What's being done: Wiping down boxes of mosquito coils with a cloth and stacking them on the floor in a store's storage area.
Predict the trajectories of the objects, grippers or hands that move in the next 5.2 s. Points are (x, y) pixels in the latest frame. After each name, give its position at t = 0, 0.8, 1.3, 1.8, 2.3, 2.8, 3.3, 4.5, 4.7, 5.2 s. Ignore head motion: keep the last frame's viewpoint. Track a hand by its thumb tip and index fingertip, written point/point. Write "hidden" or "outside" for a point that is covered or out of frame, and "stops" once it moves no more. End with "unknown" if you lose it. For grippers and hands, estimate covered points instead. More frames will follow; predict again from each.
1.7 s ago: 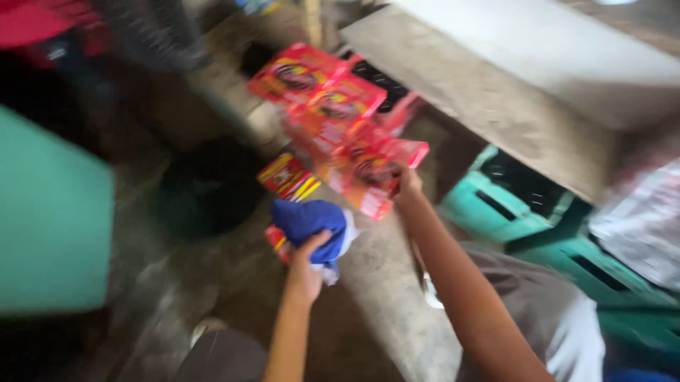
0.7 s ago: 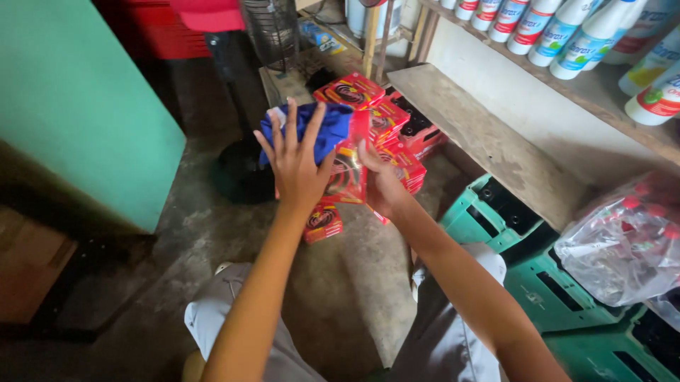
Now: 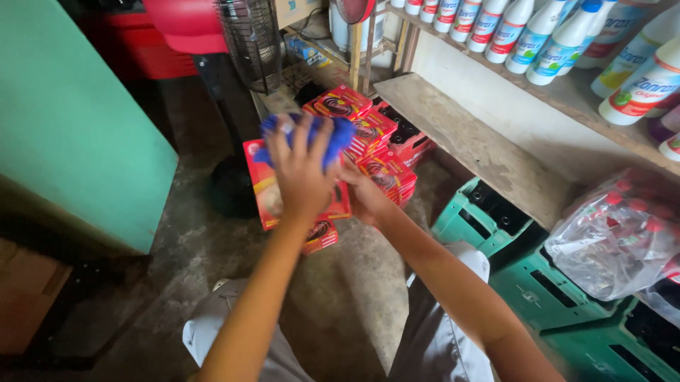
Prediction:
blue and white cloth: (313, 138) (263, 154) (268, 172) (335, 157) (322, 171) (283, 179) (299, 184) (299, 257) (300, 256) (304, 252)
red Baoma mosquito coil box: (292, 186) (324, 180) (324, 170) (315, 145) (342, 168) (334, 191) (326, 196) (324, 229) stops
left hand: (325, 156)/(317, 119) (295, 169)/(277, 144) (295, 174)/(288, 167) (350, 176)/(325, 149) (341, 182)/(327, 157) (293, 182)/(283, 174) (315, 193)/(300, 186) (301, 256)/(300, 255) (301, 256)/(296, 259) (306, 253)/(306, 253)
right hand: (340, 164)/(330, 150) (349, 157)/(335, 151) (358, 142)/(354, 144) (327, 192)/(342, 158) (356, 202)/(348, 192) (355, 213)/(344, 196) (328, 229)/(333, 192) (332, 239)/(332, 236) (338, 252)/(339, 251) (343, 228)/(347, 223)

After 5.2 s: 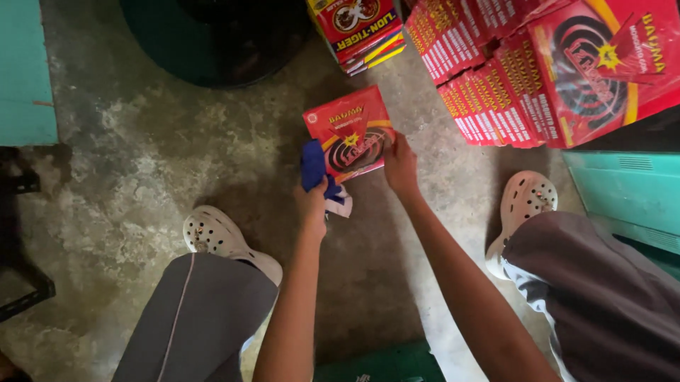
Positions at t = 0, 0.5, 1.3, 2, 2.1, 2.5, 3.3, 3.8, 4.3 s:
blue and white cloth: (318, 174) (302, 186) (221, 119) (287, 94) (284, 90) (291, 86) (483, 99) hidden hidden
red Baoma mosquito coil box: (350, 134) (344, 141) (289, 152) (285, 155) (289, 152) (268, 160) stops
red Baoma mosquito coil box: (606, 62) (606, 62) (606, 62) (606, 62) (606, 62) (606, 62) (641, 68) (379, 303) (483, 229)
left hand: (321, 177)/(320, 174) (297, 186)/(299, 181) (213, 143)/(203, 108) (268, 105)/(275, 85) (266, 105)/(273, 80) (285, 103)/(277, 69) (469, 164)/(453, 36) unknown
right hand: (387, 139)/(393, 128) (383, 118)/(366, 128) (356, 180)/(327, 170) (347, 172)/(319, 162) (354, 179)/(330, 174) (516, 152)/(485, 139) (610, 203)/(633, 152) outside/(552, 314) (545, 379)/(597, 272)

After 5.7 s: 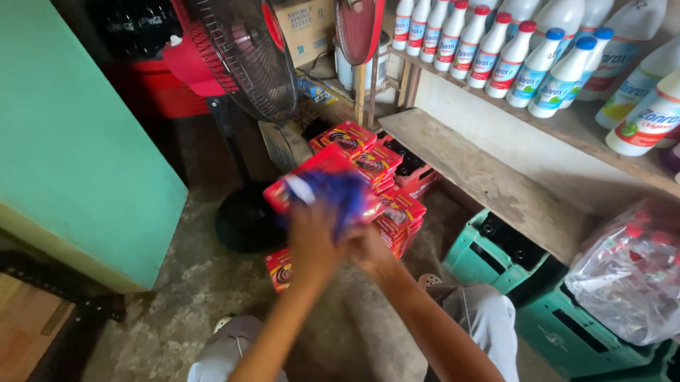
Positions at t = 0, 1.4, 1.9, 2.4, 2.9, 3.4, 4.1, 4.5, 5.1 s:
blue and white cloth: (329, 198) (305, 224) (294, 297) (285, 287) (289, 294) (288, 295) (333, 274) (388, 251) (374, 192)
red Baoma mosquito coil box: (322, 189) (327, 229) (321, 255) (307, 260) (304, 262) (304, 263) (295, 270) stops
red Baoma mosquito coil box: (399, 210) (399, 210) (399, 210) (399, 210) (399, 210) (399, 210) (399, 210) (410, 216) (393, 182)
left hand: (331, 212)/(315, 190) (317, 232)/(300, 230) (297, 298)/(297, 302) (300, 295)/(296, 291) (292, 304)/(289, 299) (296, 305)/(293, 299) (339, 279)/(334, 276) (395, 261)/(389, 254) (373, 208)/(355, 191)
right hand: (343, 230)/(332, 218) (323, 259)/(328, 233) (339, 256)/(341, 244) (329, 267)/(328, 251) (332, 277)/(328, 263) (333, 281)/(328, 268) (412, 238)/(402, 241) (416, 238)/(416, 240) (410, 218)/(405, 206)

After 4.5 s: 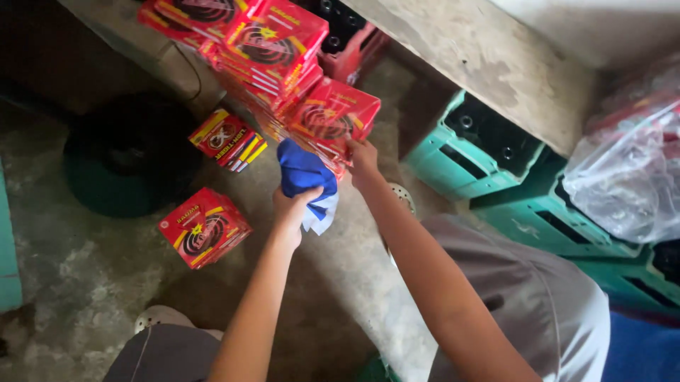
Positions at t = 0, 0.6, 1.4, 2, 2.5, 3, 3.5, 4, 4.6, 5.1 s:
blue and white cloth: (308, 178) (226, 125) (91, 124) (75, 124) outside (129, 178) (149, 148) (89, 204) (210, 233) (166, 258)
red Baoma mosquito coil box: (334, 117) (251, 103) (9, 176) outside outside (152, 95) (114, 169) (80, 223) (211, 198) (245, 177)
left hand: (320, 193)/(311, 181) (233, 160)/(180, 131) (178, 210)/(127, 146) (120, 193)/(21, 121) outside (153, 211)/(117, 187) (166, 193)/(133, 124) (112, 207)/(124, 183) (219, 232)/(208, 229) (175, 255)/(162, 259)
right hand: (348, 140)/(349, 140) (321, 147)/(310, 123) (240, 151)/(210, 115) (185, 111)/(152, 65) (223, 129)/(211, 72) (220, 162)/(215, 119) (248, 190)/(229, 172) (244, 204)/(229, 185) (264, 208)/(264, 193) (282, 207)/(268, 189)

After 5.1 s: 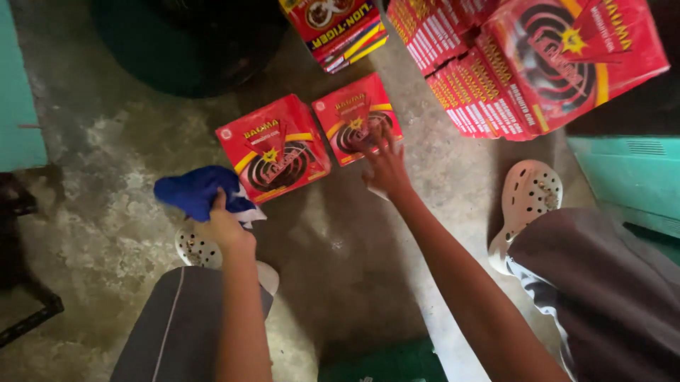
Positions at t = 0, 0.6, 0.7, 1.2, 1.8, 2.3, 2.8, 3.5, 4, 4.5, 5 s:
blue and white cloth: (204, 192) (211, 174) (211, 174) (205, 179) (173, 169) (374, 75) (439, 93) (180, 75) hidden (167, 270) hidden
red Baoma mosquito coil box: (357, 118) (348, 117) (347, 117) (349, 106) (334, 123) stops
red Baoma mosquito coil box: (577, 53) (577, 53) (577, 53) (577, 53) (577, 53) (577, 53) (535, 49) (403, 286) hidden hidden hidden
left hand: (217, 191)/(198, 190) (228, 176)/(226, 170) (229, 177)/(228, 170) (224, 178)/(225, 169) (194, 164)/(189, 156) (385, 94)/(365, 86) (462, 97)/(447, 81) (278, 203)/(161, 101) unknown
right hand: (370, 164)/(362, 134) (369, 158)/(382, 118) (368, 154)/(379, 118) (339, 140)/(301, 84) (351, 151)/(348, 98) (625, 47)/(665, 46) (540, 67)/(566, 57) (499, 79)/(475, 21) unknown

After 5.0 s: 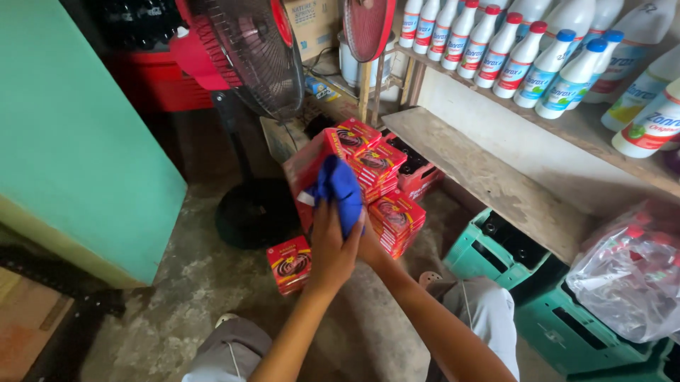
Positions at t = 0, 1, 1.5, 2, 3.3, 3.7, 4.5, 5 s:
blue and white cloth: (340, 191) (268, 213) (328, 192) (311, 243) (245, 282) (240, 273) (368, 242) (389, 254)
red Baoma mosquito coil box: (316, 175) (319, 197) (342, 226) (344, 220) (327, 252) stops
red Baoma mosquito coil box: (396, 215) (396, 215) (396, 215) (396, 215) (396, 215) (396, 215) (394, 215) (408, 224)
left hand: (354, 212)/(335, 200) (309, 212)/(283, 211) (327, 232)/(321, 199) (313, 251)/(313, 248) (258, 284)/(254, 283) (251, 278)/(244, 277) (379, 242)/(378, 244) (393, 256)/(393, 256)
right hand: (330, 224)/(336, 192) (351, 216)/(362, 201) (345, 249)/(344, 227) (351, 233)/(345, 231) (340, 252)/(348, 246) (371, 250)/(376, 249) (400, 229)/(414, 221) (422, 234)/(420, 231)

